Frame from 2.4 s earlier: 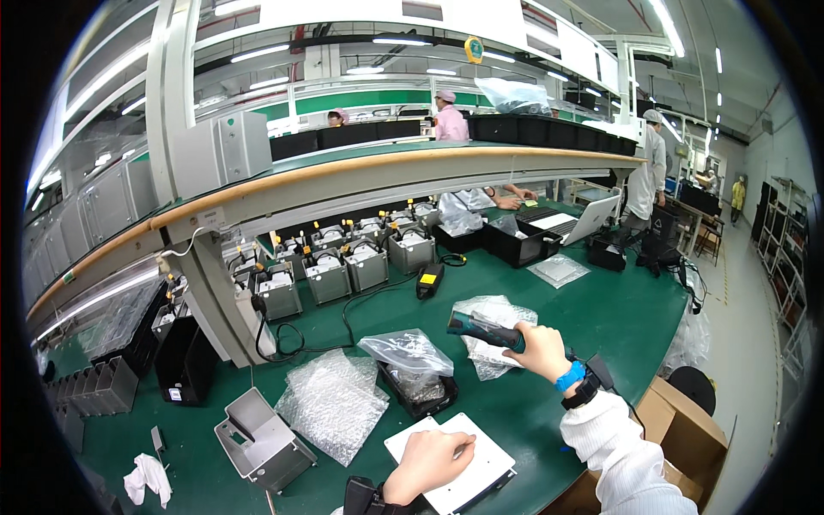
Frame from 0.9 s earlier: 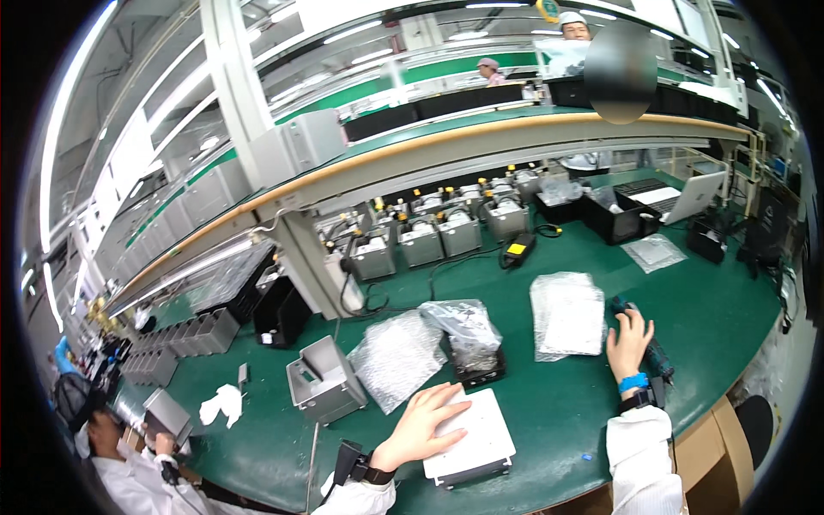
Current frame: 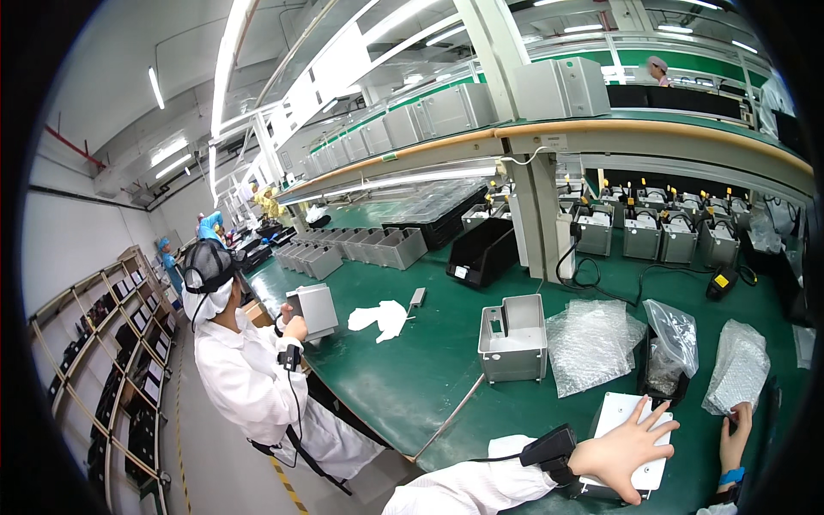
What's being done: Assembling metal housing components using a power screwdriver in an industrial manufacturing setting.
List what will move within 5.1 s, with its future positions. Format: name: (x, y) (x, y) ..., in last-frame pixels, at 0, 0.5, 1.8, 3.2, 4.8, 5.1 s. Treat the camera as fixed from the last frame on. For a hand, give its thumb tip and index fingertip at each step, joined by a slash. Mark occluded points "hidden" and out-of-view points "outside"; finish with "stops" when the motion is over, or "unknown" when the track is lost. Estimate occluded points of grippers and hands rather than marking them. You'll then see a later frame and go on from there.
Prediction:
gray metal housing with base plate: (627, 447) (626, 445) (629, 446) (659, 445) (577, 471) (585, 462)
left hand: (629, 498)/(662, 453) (638, 495)/(664, 457) (641, 499)/(663, 456) (635, 487)/(652, 434) (497, 492)/(503, 452) (526, 477)/(523, 435)
right hand: (730, 423)/(735, 414) (728, 431)/(734, 423) (731, 428)/(733, 428) (656, 484)/(674, 452) (632, 513)/(649, 464) outside/(645, 469)

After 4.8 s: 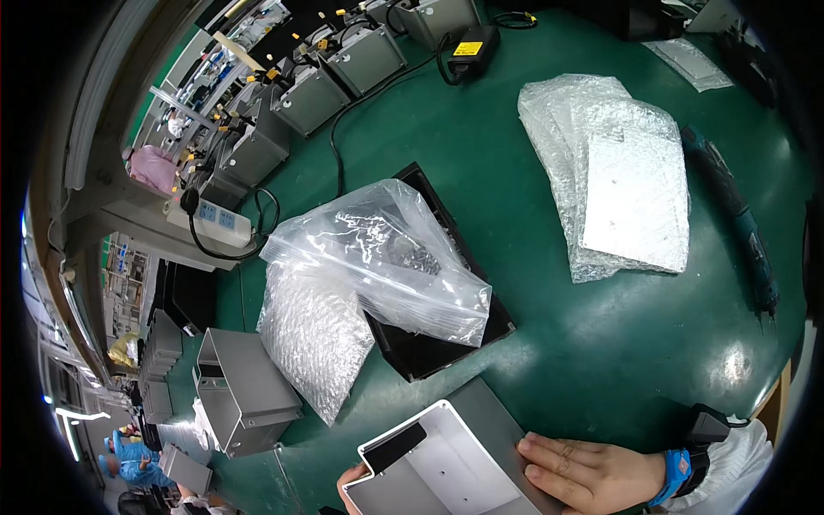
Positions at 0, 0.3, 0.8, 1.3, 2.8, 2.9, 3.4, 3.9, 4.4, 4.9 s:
gray metal housing with base plate: (444, 466) (433, 467) (433, 465) (439, 466) hidden hidden hidden (431, 391) (439, 414) (456, 417)
left hand: (406, 508)/(367, 473) (397, 508)/(348, 473) (390, 509)/(347, 474) (387, 503)/(350, 469) (433, 419)/(421, 375) (431, 417)/(420, 373) (387, 419)/(387, 383) (374, 461)/(372, 421) (382, 461)/(376, 421) (385, 446)/(390, 423)
right hand: outside/(518, 472) outside/(520, 475) (546, 507)/(522, 480) outside/(521, 465) unknown

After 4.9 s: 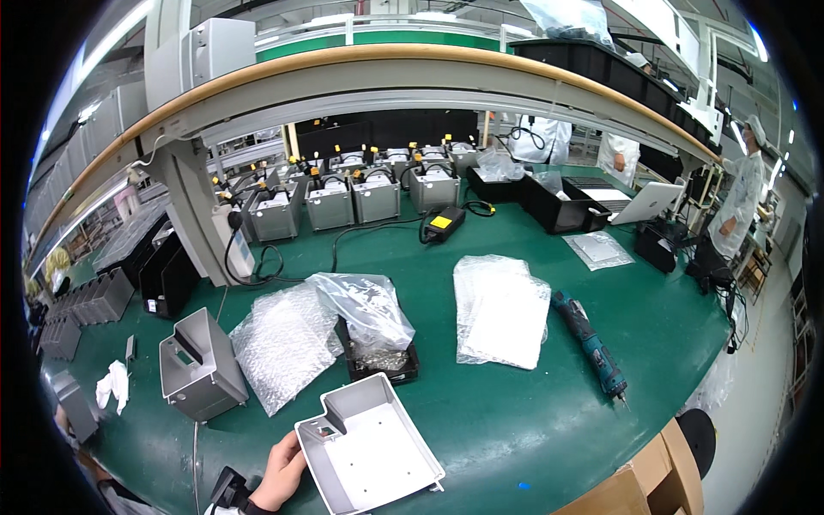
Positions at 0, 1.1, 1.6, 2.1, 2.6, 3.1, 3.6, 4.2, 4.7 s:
gray metal housing with base plate: (368, 447) (394, 435) (398, 436) (315, 457) (234, 461) stops
white wrapping paper: hidden hidden hidden (636, 417) (423, 436) (427, 478) (405, 505) (388, 512) (391, 512)
left hand: (311, 449)/(319, 435) outside/(357, 468) (387, 511)/(368, 487) (297, 511)/(279, 513) outside outside/(356, 466) outside/(352, 495) outside outside

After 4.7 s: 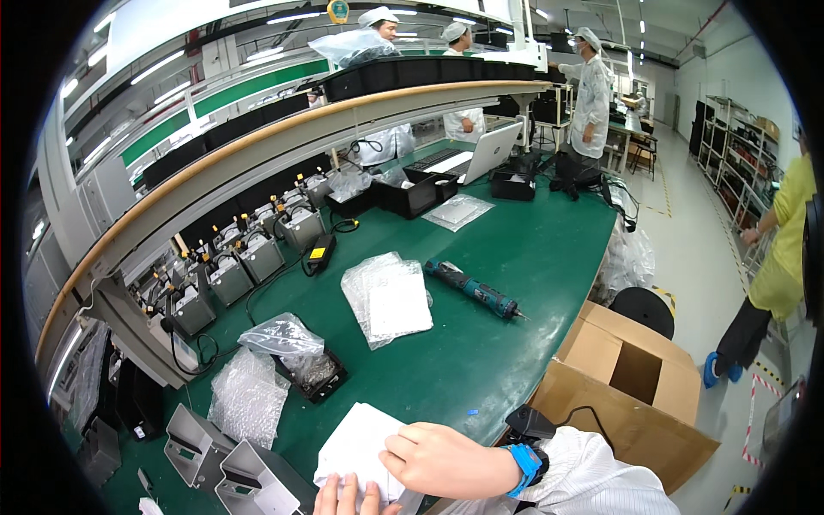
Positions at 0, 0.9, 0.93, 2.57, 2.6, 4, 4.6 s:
white wrapping paper: (364, 457) (383, 460) (382, 460) (368, 418) (365, 423) (394, 464) (384, 463)
left hand: (390, 504)/(371, 487) (370, 458)/(365, 445) (370, 459)/(364, 445) (337, 495)/(341, 501) (344, 505)/(346, 509) (443, 491)/(356, 457) (428, 505)/(366, 464)
right hand: (407, 470)/(397, 455) outside outside (377, 465)/(374, 448) (378, 466)/(374, 446) (429, 486)/(382, 480) (447, 473)/(383, 420)

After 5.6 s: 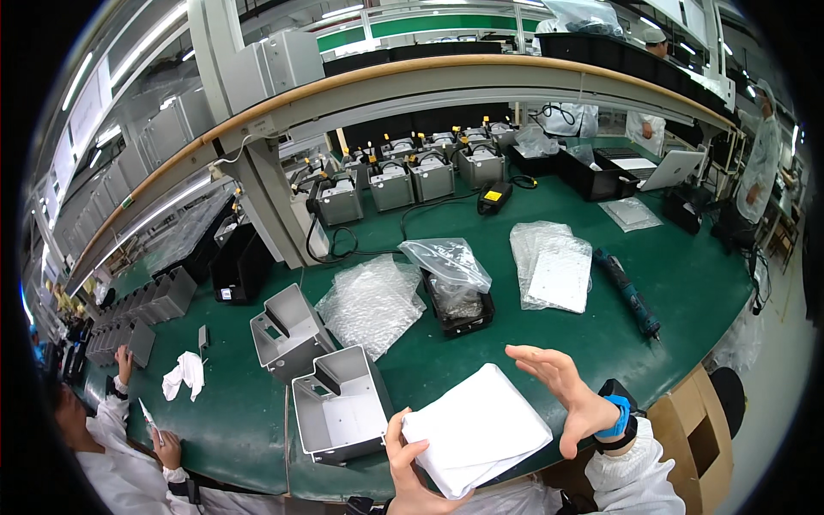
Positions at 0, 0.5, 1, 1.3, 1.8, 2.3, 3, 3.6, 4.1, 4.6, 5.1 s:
white wrapping paper: (476, 430) (469, 430) (477, 426) (488, 424) (495, 418) (482, 416) (553, 423) (564, 405) (515, 395) (483, 418) (492, 424)
left hand: (475, 480)/(421, 437) (485, 475)/(447, 455) (479, 478)/(455, 457) (480, 483)/(429, 430) (484, 477)/(429, 424) (479, 473)/(405, 421) (491, 504)/(448, 416) (492, 498)/(437, 447) (444, 503)/(422, 491) (490, 502)/(492, 490) (499, 503)/(508, 496)
right hand: (561, 462)/(531, 350) (488, 469)/(461, 428) (511, 371)/(503, 366) (565, 368)/(556, 364) (543, 382)/(548, 348) (536, 470)/(501, 380) (588, 386)/(556, 360) (562, 418)/(542, 376) (561, 392)/(541, 342) (529, 417)/(535, 397) (533, 445)/(547, 424)

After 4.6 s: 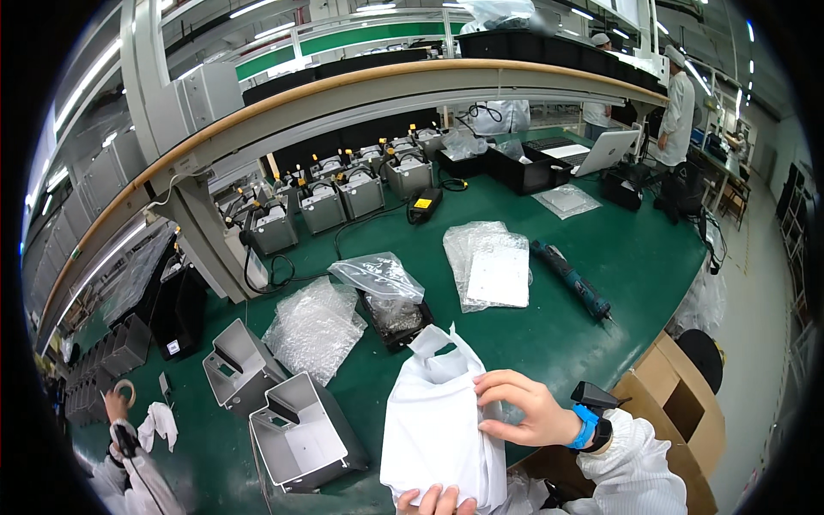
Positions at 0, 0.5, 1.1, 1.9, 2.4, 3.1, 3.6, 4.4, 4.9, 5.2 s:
white wrapping paper: (440, 427) (454, 431) (456, 432) (462, 433) (461, 428) (483, 426) (507, 438) (582, 430) (588, 433) (541, 406)
gray metal housing without base plate: hidden hidden hidden hidden hidden (472, 418) (452, 411) (474, 423) (457, 407) (473, 424)
left hand: (470, 506)/(467, 495) (482, 505)/(488, 497) (484, 507)/(490, 494) (488, 508)/(496, 493) (482, 504)/(496, 492) (475, 479)/(407, 460) (434, 505)/(387, 451) (432, 452)/(408, 419) (410, 446)/(409, 423) (415, 453)/(410, 426)
right hand: (487, 420)/(488, 400) (498, 446)/(509, 423) (499, 441)/(511, 427) (495, 440)/(516, 433) (510, 446)/(512, 424) (538, 468)/(536, 433) (552, 493)/(537, 493) (645, 416)/(653, 408) (666, 410)/(663, 405) (531, 442)/(560, 381)

